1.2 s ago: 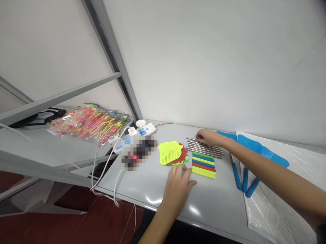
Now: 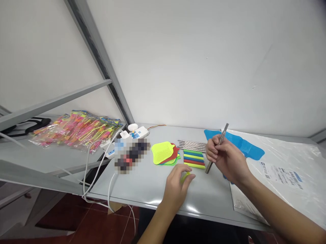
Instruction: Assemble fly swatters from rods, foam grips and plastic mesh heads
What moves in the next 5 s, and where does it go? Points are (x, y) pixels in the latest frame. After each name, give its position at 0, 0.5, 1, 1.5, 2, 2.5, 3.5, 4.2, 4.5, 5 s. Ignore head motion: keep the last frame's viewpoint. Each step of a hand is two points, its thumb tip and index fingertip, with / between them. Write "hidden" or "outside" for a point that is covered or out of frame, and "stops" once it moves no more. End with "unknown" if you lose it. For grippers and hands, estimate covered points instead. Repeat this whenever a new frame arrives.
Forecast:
neon yellow mesh swatter head: (162, 152) (162, 152) (162, 152) (162, 152) (162, 152) (160, 154) (232, 158) (228, 177) (233, 176) (233, 177)
telescopic metal rod: (217, 148) (213, 157) (197, 162) (199, 156) (175, 149) (142, 148) (194, 174) (195, 179) (198, 182) (198, 182)
neon yellow foam grip: (185, 176) (190, 176) (187, 174) (173, 173) (158, 173) (142, 172) (177, 183) hidden hidden hidden
left hand: (191, 175)/(191, 173) (193, 177)/(193, 173) (189, 174)/(192, 174) (191, 172)/(195, 174) (174, 165)/(178, 170) (142, 157)/(146, 161) (188, 182)/(189, 188) (186, 189)/(186, 182) stops
right hand: (215, 148)/(219, 145) (203, 155)/(208, 156) (194, 157)/(187, 157) (196, 140)/(198, 159) (170, 143)/(170, 152) (162, 167)/(159, 156) (235, 164)/(227, 171) (235, 185)/(223, 194) (238, 185)/(225, 186) (234, 185)/(225, 183)

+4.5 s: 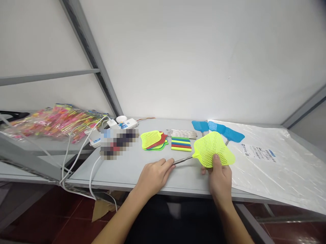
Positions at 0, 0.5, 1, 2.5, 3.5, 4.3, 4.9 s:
neon yellow mesh swatter head: (213, 150) (213, 150) (214, 150) (222, 151) (235, 137) (206, 142) (232, 113)
telescopic metal rod: (182, 160) (182, 160) (183, 159) (184, 174) (199, 160) (193, 167) (204, 159)
neon yellow foam grip: hidden hidden (163, 165) hidden hidden (170, 220) (165, 230)
left hand: (172, 167)/(173, 163) (172, 168)/(172, 164) (170, 166)/(172, 160) (174, 180)/(177, 187) (194, 164)/(190, 178) (192, 170)/(194, 183) (193, 176)/(196, 190)
right hand: (216, 155)/(207, 159) (213, 155)/(207, 157) (214, 155)/(208, 155) (220, 159)/(213, 167) (216, 145)/(206, 149) (200, 148)/(199, 157) (213, 140)/(206, 148)

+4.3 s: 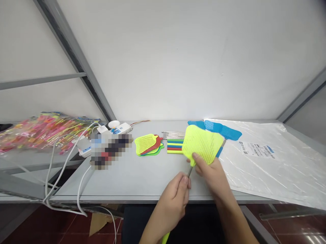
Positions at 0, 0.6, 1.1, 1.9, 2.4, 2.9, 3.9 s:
neon yellow mesh swatter head: (202, 144) (226, 112) (260, 92) outside hidden hidden (279, 147)
telescopic metal rod: (190, 173) (200, 163) (212, 146) (236, 153) (244, 160) (236, 165) (203, 164)
neon yellow foam grip: (166, 237) outside (142, 235) (114, 214) (123, 187) (135, 180) (142, 178)
left hand: (188, 176)/(191, 190) (189, 183)/(194, 198) (186, 182)/(188, 194) (166, 187)/(167, 194) (164, 177)/(165, 178) (140, 179)/(141, 178) (147, 179)/(149, 176)
right hand: (195, 151)/(195, 161) (208, 142)/(202, 151) (205, 154)/(200, 158) (254, 141)/(241, 145) (256, 150)/(245, 154) (268, 151)/(258, 159) (250, 144)/(239, 138)

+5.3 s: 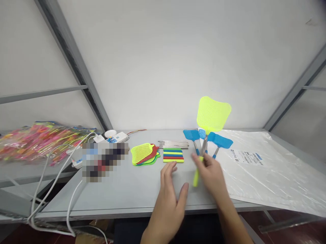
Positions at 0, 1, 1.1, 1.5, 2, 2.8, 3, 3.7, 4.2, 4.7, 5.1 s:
neon yellow mesh swatter head: (213, 115) (215, 130) (215, 131) (216, 135) (211, 133) (192, 132) stops
telescopic metal rod: (204, 146) (210, 144) (211, 144) (212, 144) (212, 145) (209, 148) (209, 148) (209, 148) (209, 148) hidden hidden
telescopic metal rod: hidden hidden hidden hidden hidden (175, 141) (173, 141) (176, 130) (197, 123) (196, 124) (192, 126)
neon yellow foam grip: (198, 173) (206, 163) (207, 162) (209, 160) (210, 164) (208, 161) stops
neon yellow foam grip: (173, 161) (173, 161) (173, 161) (173, 161) (173, 161) (173, 161) (173, 161) (172, 162) (170, 152) (182, 154) (184, 155)
left hand: (183, 183)/(177, 164) (195, 153)/(192, 151) (208, 159)/(202, 154) (213, 164)/(209, 162) (212, 164)/(209, 162) (167, 158)/(164, 162) (160, 148)/(158, 153) (166, 166)/(163, 164) (174, 150)/(175, 150) (184, 154)/(183, 153) (186, 156)/(185, 156)

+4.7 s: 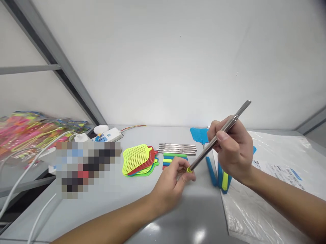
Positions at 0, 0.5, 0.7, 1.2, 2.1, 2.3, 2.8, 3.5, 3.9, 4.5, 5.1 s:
neon yellow mesh swatter head: (135, 158) (135, 158) (135, 158) (135, 158) (135, 158) (135, 158) (135, 158) (135, 158) (135, 158) (132, 163) (183, 125)
telescopic metal rod: (220, 135) (210, 135) (208, 140) (208, 154) (197, 160) (187, 161) (186, 159) (193, 162) (167, 151) (172, 160) (178, 159)
neon yellow foam grip: (188, 171) (191, 172) (189, 174) (188, 175) (187, 176) (186, 176) (184, 176) (181, 176) (174, 177) (164, 178) hidden
left hand: (191, 173)/(190, 171) (195, 176)/(193, 175) (194, 177)/(192, 175) (195, 178)/(193, 177) (188, 181)/(188, 186) (184, 178)/(187, 180) (184, 177)/(188, 182) (184, 181)/(185, 182) (163, 164)/(170, 175) (173, 168)/(168, 184) (177, 166)/(184, 174)
right hand: (217, 132)/(220, 140) (204, 139)/(210, 144) (201, 145)/(208, 149) (199, 158)/(205, 163) (195, 131)/(193, 161) (187, 134)/(184, 162) (181, 138)/(175, 151) (171, 159)/(163, 144) (147, 148)/(149, 148) (130, 162)/(136, 150) (185, 124)/(192, 133)

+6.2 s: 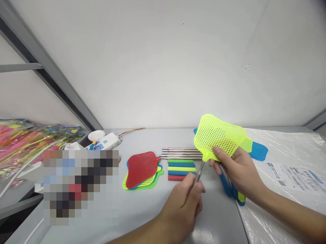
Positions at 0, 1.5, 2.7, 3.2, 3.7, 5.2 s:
neon yellow mesh swatter head: (219, 138) (173, 119) hidden hidden hidden hidden
telescopic metal rod: (200, 172) (178, 160) hidden hidden outside hidden
neon yellow foam grip: hidden (182, 200) hidden hidden hidden outside
left hand: (200, 182)/(202, 194) (180, 160)/(190, 173) unknown
right hand: (214, 147)/(213, 161) (200, 158)/(197, 163) unknown

